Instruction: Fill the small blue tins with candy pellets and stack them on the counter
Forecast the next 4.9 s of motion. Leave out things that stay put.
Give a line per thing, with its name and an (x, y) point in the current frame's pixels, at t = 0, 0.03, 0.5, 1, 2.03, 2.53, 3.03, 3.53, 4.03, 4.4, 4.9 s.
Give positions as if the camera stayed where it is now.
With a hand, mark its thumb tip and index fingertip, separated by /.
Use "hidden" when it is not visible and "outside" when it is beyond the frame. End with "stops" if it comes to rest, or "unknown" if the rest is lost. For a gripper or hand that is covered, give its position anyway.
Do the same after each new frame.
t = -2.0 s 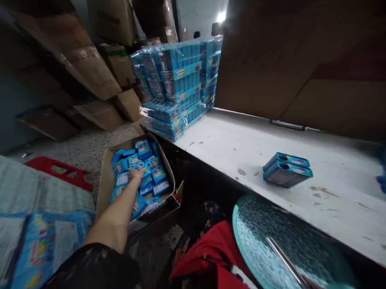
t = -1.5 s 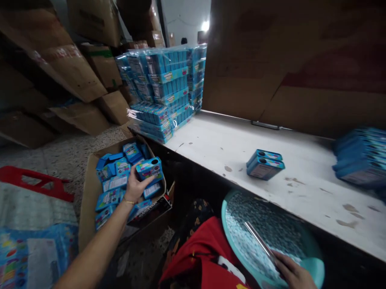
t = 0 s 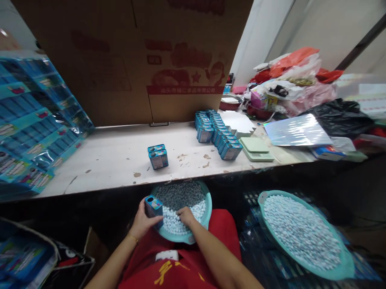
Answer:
metal scoop: (172, 213) (171, 213) (184, 198) (171, 199) (179, 200) (165, 197) (179, 211) (185, 203) (167, 198) (184, 199) (176, 216)
small blue tin: (154, 209) (154, 208) (164, 203) (170, 206) (159, 203) (165, 205) (156, 205) (156, 205) (167, 205) (156, 206) (153, 205)
left hand: (160, 214)/(150, 196) (160, 214)/(149, 195) (169, 214)/(159, 192) (171, 216)/(165, 195) (164, 212)/(153, 192) (169, 213)/(160, 192) (162, 214)/(151, 194) (163, 213)/(151, 193) (170, 215)/(162, 194) (162, 215)/(150, 195) (160, 213)/(147, 194)
right hand: (182, 216)/(175, 217) (181, 215)/(174, 216) (198, 200)/(190, 202) (180, 195)/(178, 198) (194, 201)/(185, 200) (174, 192)/(173, 194) (188, 210)/(186, 213) (197, 206)/(188, 205) (174, 194)/(173, 196) (194, 199)/(191, 201) (193, 213)/(187, 212)

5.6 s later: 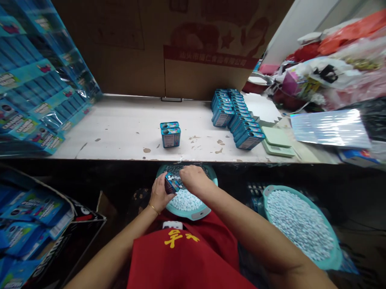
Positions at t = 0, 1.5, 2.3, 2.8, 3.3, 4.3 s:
metal scoop: (175, 178) (173, 180) (198, 190) (194, 192) (192, 185) (206, 179)
small blue tin: (172, 185) (170, 186) (167, 185) (166, 181) (163, 188) (168, 144)
left hand: (175, 193)/(167, 173) (173, 194)/(166, 174) (173, 193)/(160, 173) (174, 189)/(159, 169) (166, 196)/(158, 176) (170, 149)/(164, 125)
right hand: (184, 176)/(182, 177) (182, 179)/(182, 182) (211, 192)/(203, 190) (203, 192)/(199, 194) (204, 187)/(196, 186) (222, 182)/(213, 181)

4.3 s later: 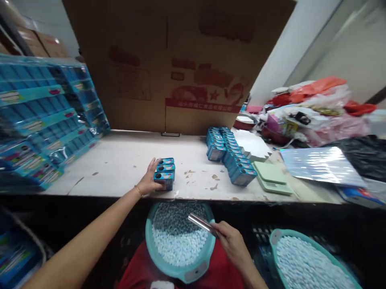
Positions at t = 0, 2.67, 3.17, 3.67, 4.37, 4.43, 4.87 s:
metal scoop: (201, 223) hidden (155, 234) (150, 238) (181, 223) (182, 229) (183, 233)
small blue tin: hidden (23, 277) (98, 267) (152, 279) (130, 254) (131, 252) (133, 244)
left hand: (166, 186)/(161, 162) (26, 268)/(13, 267) (97, 262)/(90, 245) outside/(148, 248) (129, 256)/(127, 245) (130, 255)/(128, 244) (134, 249)/(132, 237)

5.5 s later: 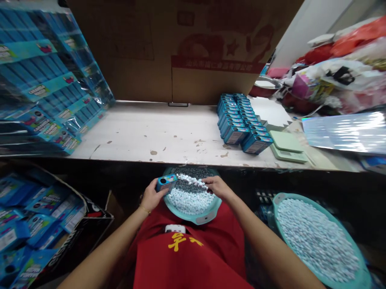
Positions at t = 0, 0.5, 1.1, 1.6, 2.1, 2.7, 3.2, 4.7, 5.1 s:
metal scoop: (192, 181) (185, 184) (198, 186) (187, 194) (186, 182) (195, 183) (185, 196) hidden (190, 194)
small blue tin: (166, 183) (175, 186) (167, 185) (163, 183) (172, 185) (167, 185) stops
left hand: (168, 189)/(165, 181) (176, 191)/(178, 182) (168, 189)/(165, 181) (164, 188)/(161, 180) (173, 189)/(175, 180) (167, 189)/(165, 182) stops
right hand: (203, 186)/(197, 183) (197, 182)/(193, 182) (210, 189)/(204, 191) (201, 197)/(192, 195) (201, 181)/(196, 183) (208, 187)/(203, 187) (201, 200)/(194, 198) unknown

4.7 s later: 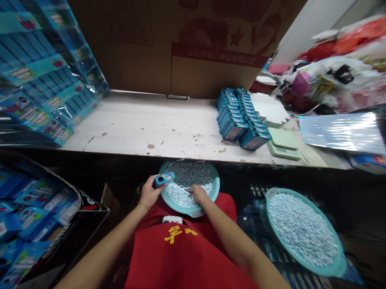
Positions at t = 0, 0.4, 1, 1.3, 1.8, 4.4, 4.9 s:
metal scoop: hidden (187, 188) (181, 179) (189, 187) (190, 183) (197, 183) (185, 191)
small blue tin: (164, 180) (164, 178) (166, 182) (163, 182) (165, 180) (175, 141) (175, 141)
left hand: (165, 184)/(162, 176) (165, 183)/(162, 175) (167, 187)/(168, 177) (163, 186)/(161, 178) (164, 185)/(162, 176) (73, 211)/(70, 209) unknown

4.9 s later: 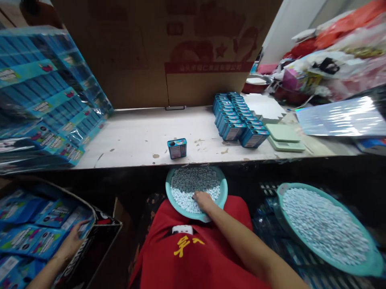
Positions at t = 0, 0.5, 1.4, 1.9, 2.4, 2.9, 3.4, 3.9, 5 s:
metal scoop: (193, 197) (201, 192) (196, 184) (194, 190) (193, 194) (198, 185) (186, 184) (199, 182) (189, 184)
right hand: (198, 198)/(195, 199) (208, 193)/(205, 195) (212, 187)/(203, 186) unknown

